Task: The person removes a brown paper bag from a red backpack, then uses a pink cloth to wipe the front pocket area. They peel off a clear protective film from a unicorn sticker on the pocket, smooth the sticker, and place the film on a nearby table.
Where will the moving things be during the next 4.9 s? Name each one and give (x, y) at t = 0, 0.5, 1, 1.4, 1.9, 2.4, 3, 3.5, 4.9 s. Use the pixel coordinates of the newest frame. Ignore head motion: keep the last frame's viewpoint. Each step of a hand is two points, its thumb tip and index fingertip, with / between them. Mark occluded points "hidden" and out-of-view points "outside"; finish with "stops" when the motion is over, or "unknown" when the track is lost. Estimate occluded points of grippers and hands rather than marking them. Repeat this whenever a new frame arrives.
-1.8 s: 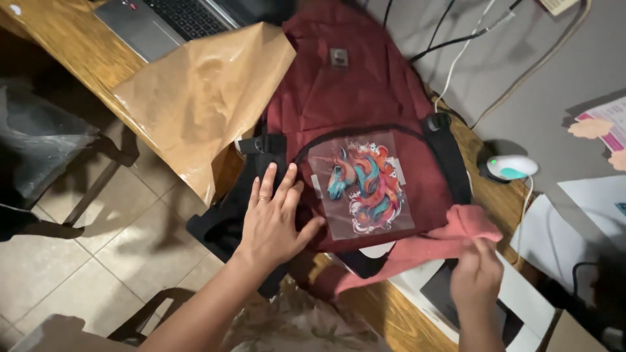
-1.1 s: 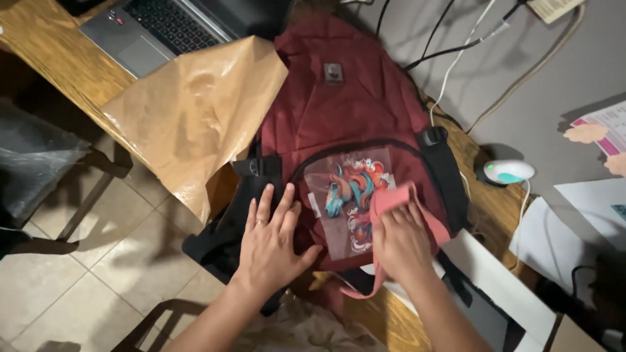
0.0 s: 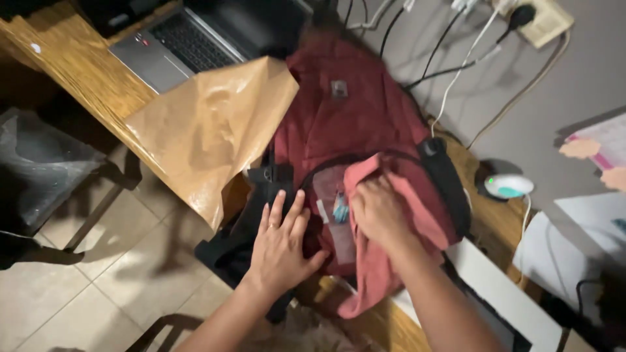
pink cloth: (385, 223) (395, 228) (411, 239) (416, 242) (417, 244) (421, 251) (420, 288) (405, 294) (402, 290)
clear transfer film: (340, 205) (340, 205) (340, 205) (374, 208) (377, 210) (380, 209) (387, 207) (387, 206) (390, 202)
left hand: (326, 255)/(308, 210) (327, 254)/(307, 208) (340, 255)/(347, 251) (352, 253)/(357, 250) (357, 245)/(359, 245) (360, 235)/(361, 239) (364, 232)/(362, 230) (361, 228)/(362, 228) (357, 222)/(356, 225)
right hand: (364, 193)/(365, 200) (370, 196)/(376, 198) (404, 250)/(407, 260) (411, 253)/(407, 259) (414, 258)/(409, 264) (427, 268)/(420, 255) (449, 294)/(452, 283) (412, 284)/(408, 265) (407, 282)/(404, 264)

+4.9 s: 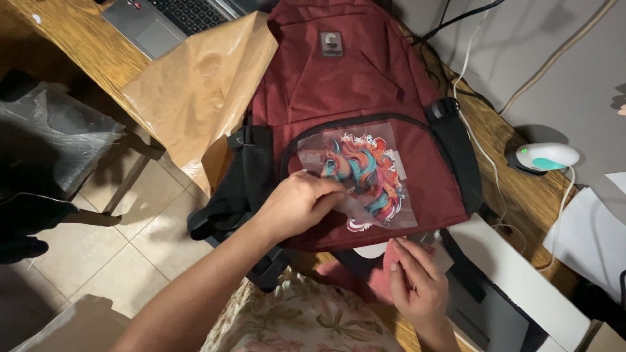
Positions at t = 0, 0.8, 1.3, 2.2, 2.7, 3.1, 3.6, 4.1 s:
pink cloth: (389, 272) (399, 270) (404, 224) (397, 224) (404, 221) (408, 225) (419, 242) (421, 243)
left hand: (339, 196)/(339, 200) (338, 200)/(337, 202) (338, 245)/(360, 227) (334, 245)/(360, 223) (334, 253)/(361, 226) (332, 265)/(359, 227) (360, 224)/(358, 226) (365, 218)/(360, 214)
right hand: (396, 263)/(394, 244) (421, 270)/(431, 242) (379, 231)/(370, 220) (382, 247)/(370, 223) (375, 263)/(372, 226) (395, 241)/(386, 225) (435, 239)/(427, 225) (433, 237)/(426, 225)

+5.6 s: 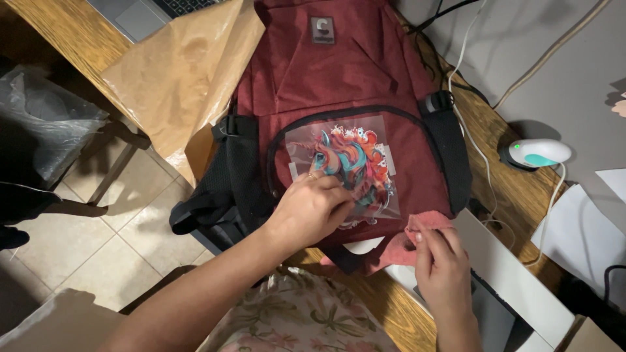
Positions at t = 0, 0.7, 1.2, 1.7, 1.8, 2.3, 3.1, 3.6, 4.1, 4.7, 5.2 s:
pink cloth: (411, 241) (410, 241) (396, 207) (386, 208) (386, 210) (384, 206) (408, 223) (410, 244) stops
left hand: (351, 203)/(348, 201) (350, 200)/(348, 198) (341, 239)/(364, 219) (345, 231)/(361, 218) (341, 238)/(360, 217) (327, 255)/(361, 219) (361, 239)/(361, 231) (363, 220)/(364, 222) (371, 213)/(362, 212) (374, 209)/(360, 207) (372, 203)/(357, 204)
right hand: (421, 236)/(416, 224) (423, 235)/(416, 221) (386, 225)/(380, 211) (384, 225)/(372, 215) (385, 228)/(374, 216) (381, 221)/(372, 214) (412, 235)/(404, 225) (423, 243)/(421, 221) (424, 241)/(416, 220) stops

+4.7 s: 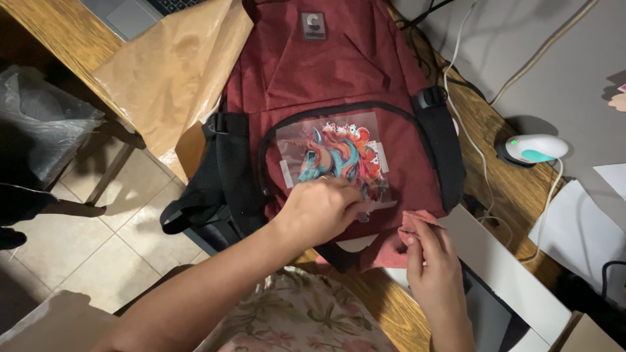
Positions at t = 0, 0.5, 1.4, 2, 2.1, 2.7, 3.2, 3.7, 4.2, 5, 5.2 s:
pink cloth: (399, 242) (401, 241) (410, 239) (386, 215) (387, 207) (387, 211) (386, 213) (370, 197) (356, 207) (356, 213) (374, 221)
clear transfer film: (333, 161) (332, 161) (333, 161) (333, 161) (332, 159) (336, 160) (335, 169) (328, 167) stops
left hand: (365, 205)/(350, 204) (362, 199)/(347, 200) (368, 205)/(351, 203) (360, 222)/(357, 221) (361, 223)/(357, 223) (359, 225)/(358, 227) (358, 228)/(357, 228) (318, 235)/(320, 233) (314, 230)/(312, 231) stops
right hand: (414, 237)/(408, 215) (415, 237)/(406, 216) (425, 239)/(426, 217) (376, 209)/(371, 194) (384, 201)/(379, 187) (384, 197)/(381, 188) (381, 185)/(384, 181) (361, 203)/(350, 197) (346, 215)/(336, 200) (345, 207)/(339, 195) (362, 209)/(357, 201)

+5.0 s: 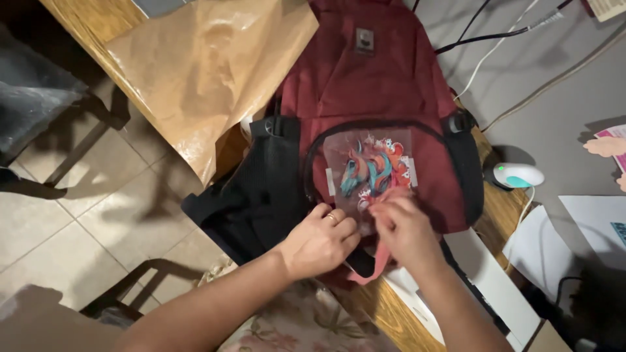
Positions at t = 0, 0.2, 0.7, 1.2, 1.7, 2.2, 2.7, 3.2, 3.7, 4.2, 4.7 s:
pink cloth: (387, 223) (402, 231) (413, 267) (403, 275) (401, 277) (401, 277) (401, 277) (400, 278) (399, 278) (410, 275) (380, 219)
left hand: (358, 239)/(352, 240) (357, 238)/(351, 239) (364, 228)/(359, 224) (371, 208)/(367, 201) (373, 203)/(360, 202) (364, 198)/(359, 197) (364, 196)/(355, 197) (366, 194)/(355, 197) (364, 192)/(355, 195) (367, 206)/(361, 201) (352, 229)/(351, 226)
right hand: (376, 216)/(372, 205) (390, 220)/(387, 212) (438, 259)/(439, 244) (423, 264)/(421, 245) (420, 263)/(417, 238) (419, 262)/(415, 238) (419, 263)/(416, 236) (418, 264)/(415, 237) (418, 264)/(414, 237) (435, 270)/(432, 244) (365, 204)/(361, 196)

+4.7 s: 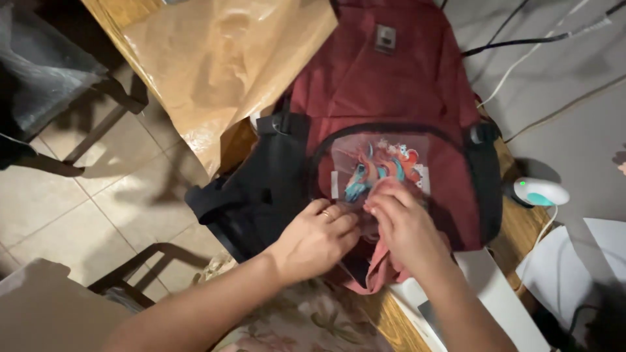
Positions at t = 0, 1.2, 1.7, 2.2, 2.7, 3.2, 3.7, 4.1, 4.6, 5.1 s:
pink cloth: (387, 230) (388, 227) (391, 227) (429, 254) (444, 267) stops
left hand: (357, 239)/(356, 235) (353, 236)/(351, 237) (355, 239)/(355, 238) (357, 239)/(356, 239) (369, 228)/(360, 227) (373, 208)/(365, 206) (368, 203)/(361, 204) (370, 198)/(360, 201) (371, 195)/(368, 194) (373, 189)/(367, 192)
right hand: (373, 212)/(370, 204) (374, 201)/(372, 193) (372, 200)/(374, 196) (433, 225)/(431, 221) (460, 271)/(459, 264) stops

